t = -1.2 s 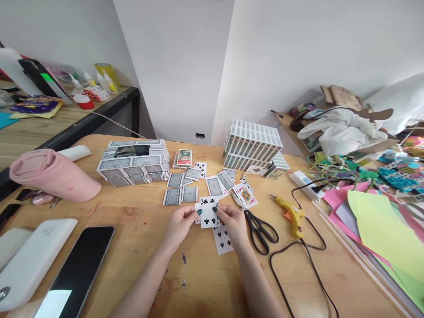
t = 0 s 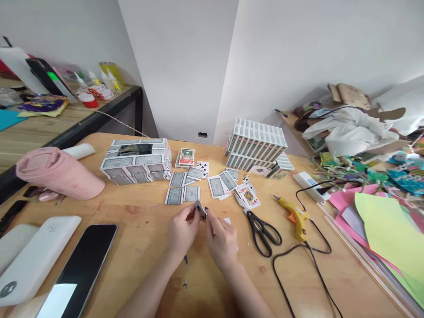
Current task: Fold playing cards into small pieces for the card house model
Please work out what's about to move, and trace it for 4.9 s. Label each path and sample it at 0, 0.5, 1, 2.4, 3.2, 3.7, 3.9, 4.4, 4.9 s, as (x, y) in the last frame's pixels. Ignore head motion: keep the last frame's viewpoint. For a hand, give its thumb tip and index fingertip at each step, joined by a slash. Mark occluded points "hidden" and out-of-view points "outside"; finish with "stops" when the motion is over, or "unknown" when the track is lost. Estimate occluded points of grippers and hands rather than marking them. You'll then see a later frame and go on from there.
four of clubs playing card: (201, 209) (206, 216) (199, 210) (203, 210) (204, 209) (209, 208) stops
left hand: (200, 211)/(202, 207) (198, 212)/(199, 205) (197, 209)/(198, 207) (198, 212)/(201, 211) (198, 212)/(201, 211) (199, 213)/(201, 216) (200, 213)/(201, 217) (200, 209)/(203, 209) (204, 210)/(208, 209)
right hand: (211, 220)/(205, 211) (215, 217)/(208, 214) (207, 222)/(199, 221) (212, 220)/(207, 216) (211, 219)/(207, 216) (215, 215)/(212, 213) (211, 217)/(208, 216) (217, 209)/(216, 210) (215, 211)/(215, 212)

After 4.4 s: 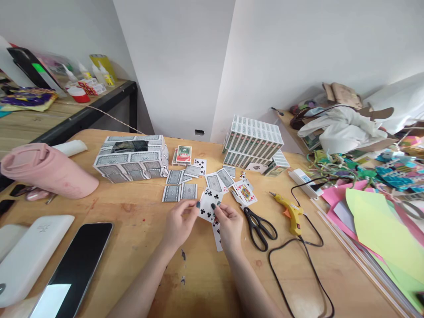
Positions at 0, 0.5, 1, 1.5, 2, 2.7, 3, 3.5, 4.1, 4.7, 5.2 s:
four of clubs playing card: (209, 205) (207, 207) (205, 213) (202, 215) (200, 218) (209, 206) (202, 209) (202, 210) (203, 210) (208, 212) (207, 212)
left hand: (197, 206)/(200, 206) (202, 207)/(205, 206) (201, 213)/(201, 212) (197, 211)/(191, 216) (192, 205)/(190, 216) (199, 208)/(201, 209) (193, 213)/(202, 211) (192, 214)/(201, 211) (194, 212)/(200, 209) (202, 218)/(210, 210) (199, 217)/(207, 203)
right hand: (214, 206)/(213, 207) (213, 208)/(212, 209) (210, 210)/(210, 211) (206, 212)/(208, 215) (201, 220)/(207, 221) (212, 207)/(215, 212) (211, 214)/(214, 195) (209, 216)/(200, 210) (211, 219)/(203, 206) (222, 212)/(212, 210) (220, 210)/(211, 208)

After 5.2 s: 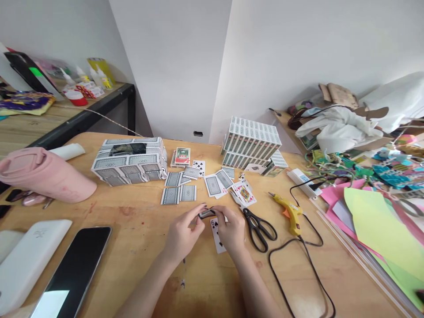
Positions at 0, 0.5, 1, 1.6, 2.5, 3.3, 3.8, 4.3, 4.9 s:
four of clubs playing card: (207, 214) (200, 219) (200, 228) (202, 211) (201, 214) (197, 217) (201, 215) stops
left hand: (199, 219)/(206, 205) (195, 208)/(195, 214) (197, 209)/(192, 219) (188, 202)/(197, 204) (196, 215)/(201, 213) (191, 205)/(189, 192) (193, 206)/(193, 197) (196, 209)/(194, 194) (195, 210)/(191, 198)
right hand: (219, 212)/(211, 210) (208, 214)/(205, 216) (209, 220)/(212, 231) (211, 208)/(206, 210) (210, 216)/(203, 211) (212, 212)/(206, 204) (208, 210)/(206, 210) (209, 212)/(209, 198) (209, 211)/(211, 196)

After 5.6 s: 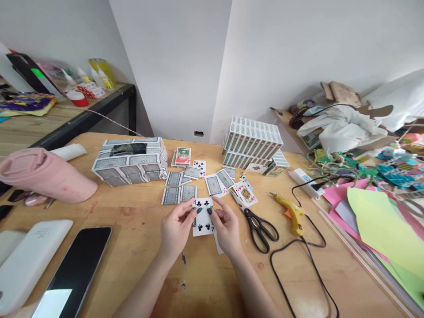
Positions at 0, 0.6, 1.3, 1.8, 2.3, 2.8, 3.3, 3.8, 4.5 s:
left hand: (196, 211)/(193, 200) (197, 210)/(193, 202) (198, 210)/(194, 204) (196, 210)/(194, 202) (198, 211)/(198, 203) (198, 211)/(198, 204) (198, 210)/(197, 199) (196, 211)/(198, 210) (197, 211)/(198, 201)
right hand: (211, 211)/(211, 198) (211, 210)/(211, 199) (211, 210)/(210, 203) (211, 210)/(210, 208) (211, 211)/(209, 200) (211, 211)/(208, 202) (210, 210)/(208, 207) (212, 210)/(208, 210) (213, 208)/(208, 205)

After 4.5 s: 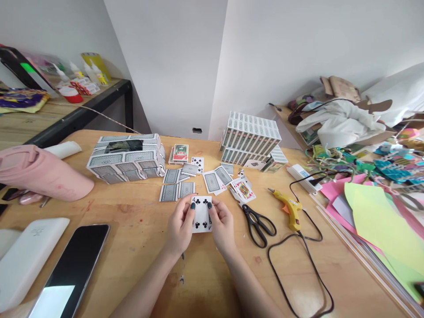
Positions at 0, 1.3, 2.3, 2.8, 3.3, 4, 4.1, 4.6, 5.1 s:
four of clubs playing card: (201, 215) (208, 215) (202, 218) (201, 219) (201, 222) (197, 222) (197, 222) (198, 213) (197, 216)
left hand: (194, 207)/(195, 198) (204, 213)/(201, 202) (195, 207)/(197, 202) (193, 208)/(198, 204) (194, 210)/(199, 209) (193, 211)/(203, 211) (192, 210)/(202, 207) (196, 206)/(199, 205) (195, 207)/(201, 207)
right hand: (211, 205)/(206, 202) (217, 202)/(214, 199) (211, 206)/(209, 205) (209, 207)/(207, 206) (209, 209)/(207, 210) (209, 207)/(209, 215) (209, 208)/(207, 214) (205, 209)/(202, 212) (203, 213)/(197, 217)

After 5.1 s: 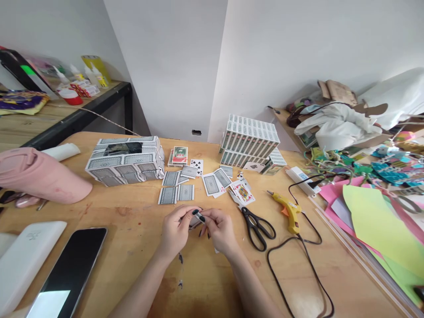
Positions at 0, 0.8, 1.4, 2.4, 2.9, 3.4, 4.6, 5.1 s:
four of clubs playing card: (196, 219) (198, 227) (194, 229) (200, 212) (200, 219) (200, 215) (201, 212) (202, 212)
right hand: (202, 216)/(196, 220) (202, 221)/(204, 230) (201, 226)/(199, 231) (206, 211)/(202, 212) (208, 215)/(202, 218) (207, 216)/(201, 213) (209, 214)/(204, 215) (209, 213)/(205, 213)

